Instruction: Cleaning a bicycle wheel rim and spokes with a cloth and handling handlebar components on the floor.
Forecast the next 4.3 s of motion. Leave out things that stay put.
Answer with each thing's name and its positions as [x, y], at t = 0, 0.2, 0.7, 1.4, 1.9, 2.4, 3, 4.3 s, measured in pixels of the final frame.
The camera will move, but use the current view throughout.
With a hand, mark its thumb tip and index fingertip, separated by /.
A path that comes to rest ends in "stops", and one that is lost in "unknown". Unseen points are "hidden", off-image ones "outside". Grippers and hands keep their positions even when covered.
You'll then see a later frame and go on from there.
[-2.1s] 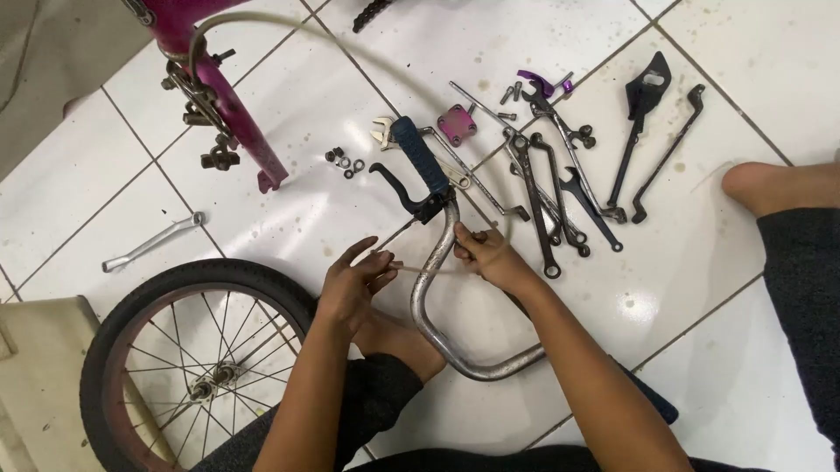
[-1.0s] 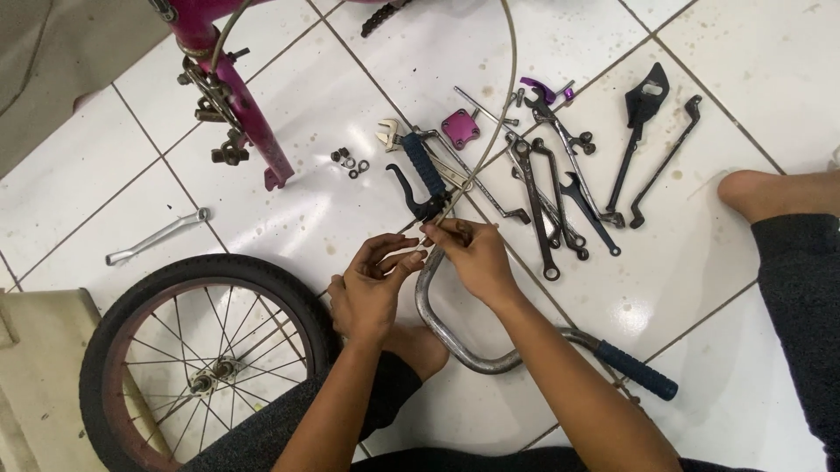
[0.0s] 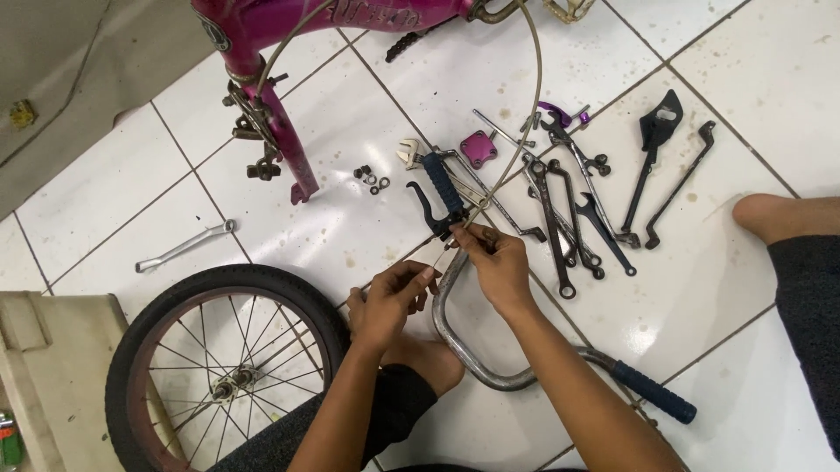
chrome handlebar with blue grips: [451, 338] [451, 338] [451, 338] [451, 338] [444, 337] [453, 317] [505, 213] [495, 34]
grey brake cable: [538, 55] [540, 55] [491, 55] [478, 67] [403, 106] stops
left hand: [430, 269]/[435, 277] [424, 264]/[432, 277] [389, 263]/[392, 276] [335, 255]/[341, 256] [442, 282]/[417, 281] [467, 249]/[450, 239] [415, 295]/[402, 261] [472, 76]/[464, 74]
right hand: [457, 229]/[455, 232] [450, 232]/[448, 239] [432, 250]/[433, 253] [436, 260]/[440, 268] [477, 279]/[487, 258] [489, 254]/[501, 247] [590, 127]/[588, 170] [556, 71]/[560, 113]

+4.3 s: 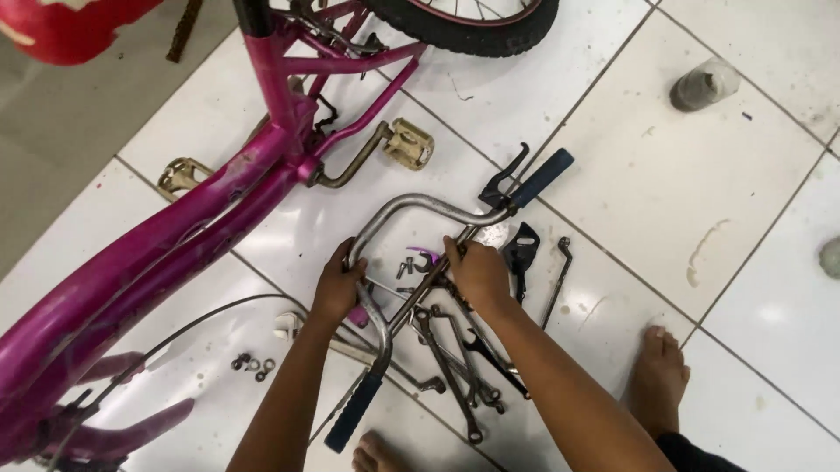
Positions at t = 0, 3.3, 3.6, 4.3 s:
right hand: [449, 237]/[462, 263] [737, 160]/[665, 188] [764, 208]/[726, 202] [774, 103]/[762, 95]

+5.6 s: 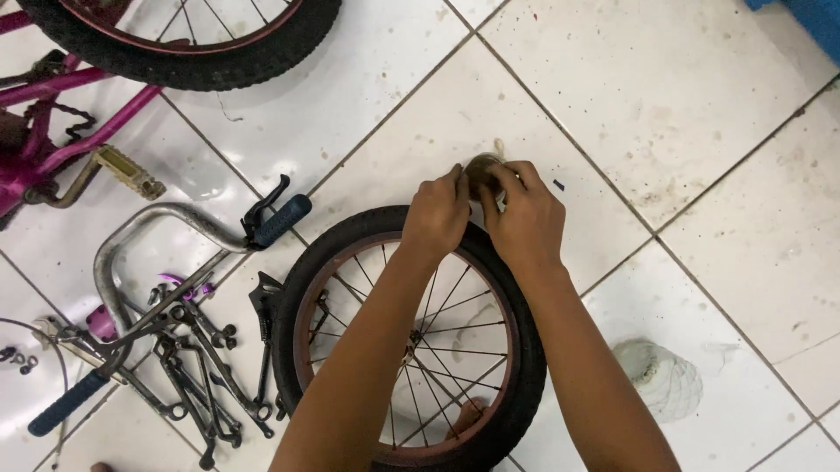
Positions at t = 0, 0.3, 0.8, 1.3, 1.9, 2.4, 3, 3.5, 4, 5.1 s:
small bicycle wheel with red rim: [411, 338] [411, 338] [411, 338] [411, 338] [411, 338] [411, 338] [411, 338] [391, 348] [390, 348] [382, 326]
small clear plastic cup of dark liquid: [483, 176] [392, 260] outside outside outside outside [81, 465] outside stops
small brown cleaning cloth: hidden hidden hidden hidden hidden outside [201, 420] [303, 252] [282, 274] [266, 287]
left hand: [461, 188]/[455, 169] [379, 254]/[381, 266] outside/[161, 442] outside outside outside [80, 464]/[106, 450] [240, 391]/[242, 368] [235, 347]/[268, 341] [169, 264]/[246, 242]
right hand: [486, 185]/[489, 173] [407, 274]/[406, 244] [167, 471]/[188, 443] outside/[160, 470] outside outside [200, 430]/[217, 409] [309, 263]/[318, 258] [294, 284]/[295, 282] [288, 290]/[284, 290]

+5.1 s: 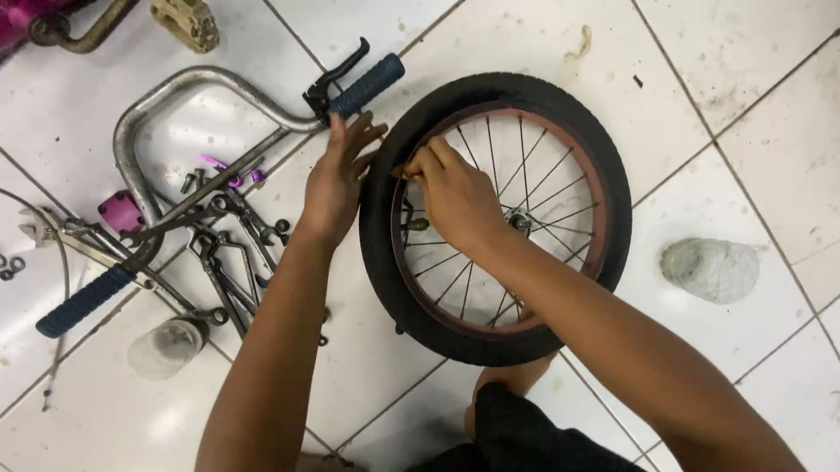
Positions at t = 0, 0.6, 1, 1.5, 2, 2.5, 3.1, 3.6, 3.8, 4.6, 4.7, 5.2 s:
small bicycle wheel with red rim: [505, 220] [509, 229] [524, 215] [507, 230] [509, 218] [531, 234] [526, 238] [529, 237] [532, 234] [537, 238] [534, 244] [526, 227]
small brown cleaning cloth: [400, 172] [447, 140] [405, 201] [439, 156] [423, 143] [429, 185] [413, 257] [400, 271] [418, 214] [414, 241] [404, 252] [392, 245]
left hand: [346, 119]/[372, 128] [391, 199]/[367, 172] [400, 254]/[363, 211] [355, 191]/[356, 167] [363, 212]/[382, 190] [366, 172]/[394, 157] [365, 138]/[390, 141] [347, 143]/[394, 158] [379, 250]/[375, 227] [409, 206]/[394, 168] [397, 198]/[392, 166] [336, 215]/[365, 195]
right hand: [422, 177]/[418, 177] [458, 146]/[464, 145] [419, 202]/[416, 202] [449, 168]/[445, 161] [443, 163]/[435, 157] [439, 203]/[431, 199] [427, 237]/[422, 237] [418, 269]/[414, 269] [438, 212]/[436, 207] [426, 241]/[421, 241] [428, 246]/[423, 242] [408, 243]/[408, 243]

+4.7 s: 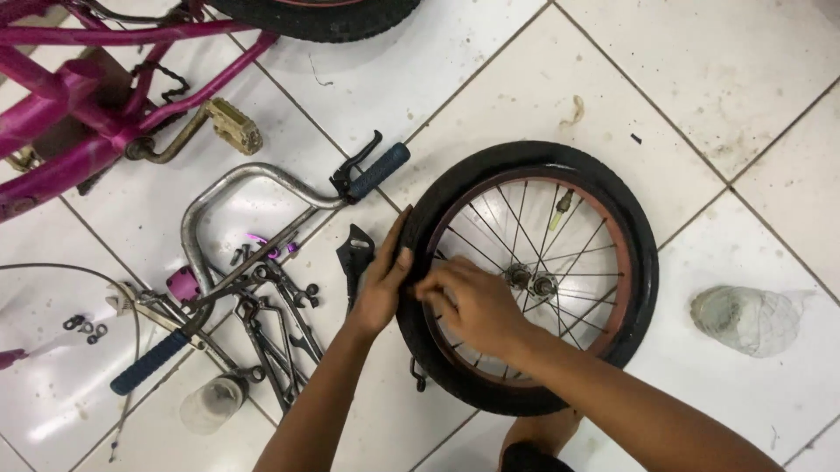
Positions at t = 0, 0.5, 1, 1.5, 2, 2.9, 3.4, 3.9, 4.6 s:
small bicycle wheel with red rim: [530, 281] [520, 265] [536, 275] [533, 277] [518, 263] [537, 275] [535, 263] [535, 265] [528, 272]
small brown cleaning cloth: [412, 290] [400, 284] [425, 254] [427, 240] [416, 216] [442, 227] [429, 299] [416, 287] [433, 340]
left hand: [402, 240]/[402, 210] [351, 258]/[379, 237] [420, 312]/[385, 274] [412, 320]/[392, 294] [411, 332]/[390, 308] [409, 291]/[385, 247] [387, 225]/[403, 197] [381, 192]/[419, 176] [400, 154]/[432, 170]
right hand: [435, 283]/[430, 280] [415, 282]/[415, 282] [441, 257]/[435, 256] [439, 258]/[433, 254] [429, 228]/[430, 221] [448, 230]/[443, 229] [437, 281]/[430, 286] [442, 295]/[428, 291] [434, 327]/[429, 330]

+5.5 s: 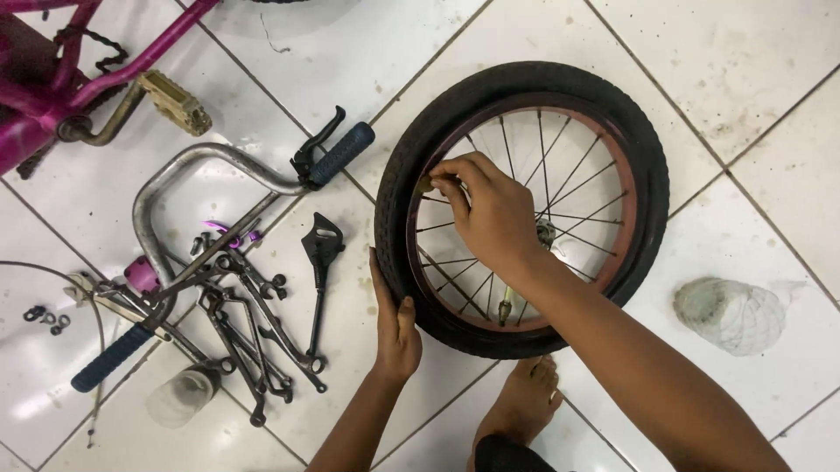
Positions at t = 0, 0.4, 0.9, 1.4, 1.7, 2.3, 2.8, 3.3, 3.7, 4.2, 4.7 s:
small bicycle wheel with red rim: [529, 223] [530, 221] [519, 220] [509, 216] [516, 212] [523, 218] [527, 214] [543, 198] [557, 196] [570, 209] [564, 206]
small brown cleaning cloth: [425, 184] [416, 204] [397, 251] [410, 285] [404, 262] [430, 286] [430, 281] [460, 284] [478, 292] [472, 283] [477, 272]
left hand: [404, 293]/[365, 250] [403, 288]/[368, 245] [393, 280]/[365, 243] [365, 212]/[359, 162] [375, 182]/[377, 135] [398, 287]/[373, 253] [416, 296]/[389, 259] [424, 255]/[393, 231] [445, 278]/[421, 256] [438, 256]/[406, 226] [452, 282]/[431, 254]
right hand: [438, 186]/[433, 181] [434, 218]/[425, 214] [418, 251]/[402, 245] [422, 284]/[409, 279] [418, 272]/[404, 266] [444, 289]/[435, 284] [442, 285]/[438, 289] [472, 292]/[461, 284] [486, 282]/[476, 290] [482, 276]/[474, 280] [483, 277]/[478, 272]

